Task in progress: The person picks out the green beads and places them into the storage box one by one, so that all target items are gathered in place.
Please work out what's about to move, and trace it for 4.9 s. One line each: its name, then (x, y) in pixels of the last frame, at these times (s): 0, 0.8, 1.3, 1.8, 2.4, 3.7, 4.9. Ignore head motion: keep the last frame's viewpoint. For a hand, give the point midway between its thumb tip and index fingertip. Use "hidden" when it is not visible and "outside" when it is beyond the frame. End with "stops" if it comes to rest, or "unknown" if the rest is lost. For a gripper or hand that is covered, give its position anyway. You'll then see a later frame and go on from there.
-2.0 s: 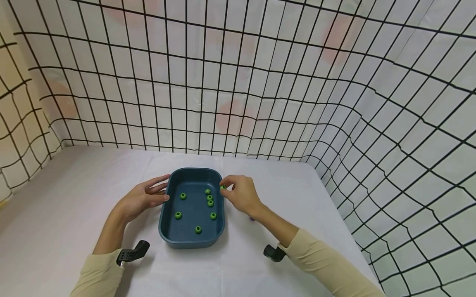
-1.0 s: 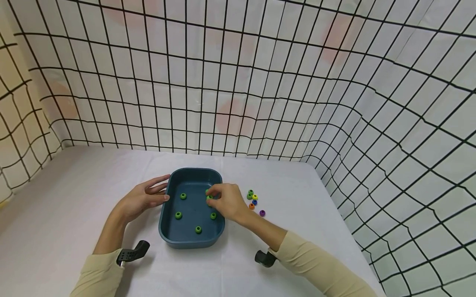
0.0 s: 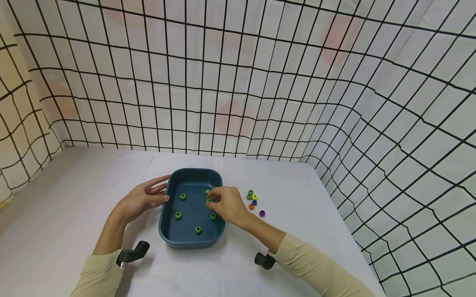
green bead: (209, 200) (207, 210) stops
green bead: (249, 197) (249, 197) (249, 197) (249, 197) (249, 197) (249, 196) (227, 190)
right hand: (210, 200) (214, 196) (232, 189) (247, 190) (253, 194) (251, 197) (229, 190)

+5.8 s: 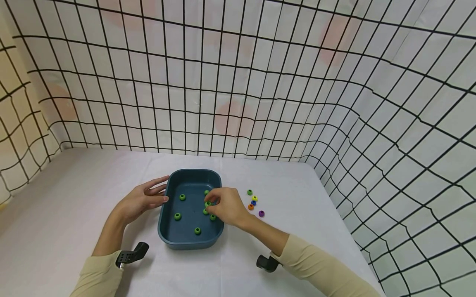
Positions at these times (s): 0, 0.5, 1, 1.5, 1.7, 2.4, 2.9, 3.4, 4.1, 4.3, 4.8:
green bead: (207, 205) (206, 207) (206, 210) (205, 217) stops
right hand: (209, 204) (208, 208) (208, 209) (212, 202) (220, 195) (251, 183) (253, 188) (252, 192) stops

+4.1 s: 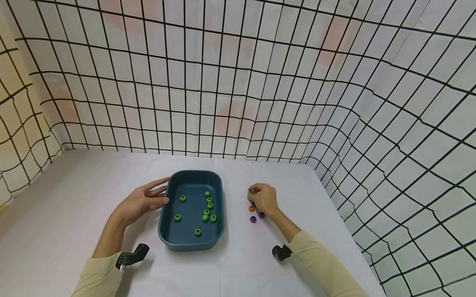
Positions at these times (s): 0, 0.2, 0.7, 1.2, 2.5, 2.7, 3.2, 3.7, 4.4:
green bead: (251, 192) (249, 192) (251, 192) (245, 187) (207, 198) (205, 200) (207, 205) (204, 212) (175, 203)
right hand: (252, 193) (252, 192) (252, 193) (246, 188) (209, 198) (208, 201) (208, 205) (207, 205) unknown

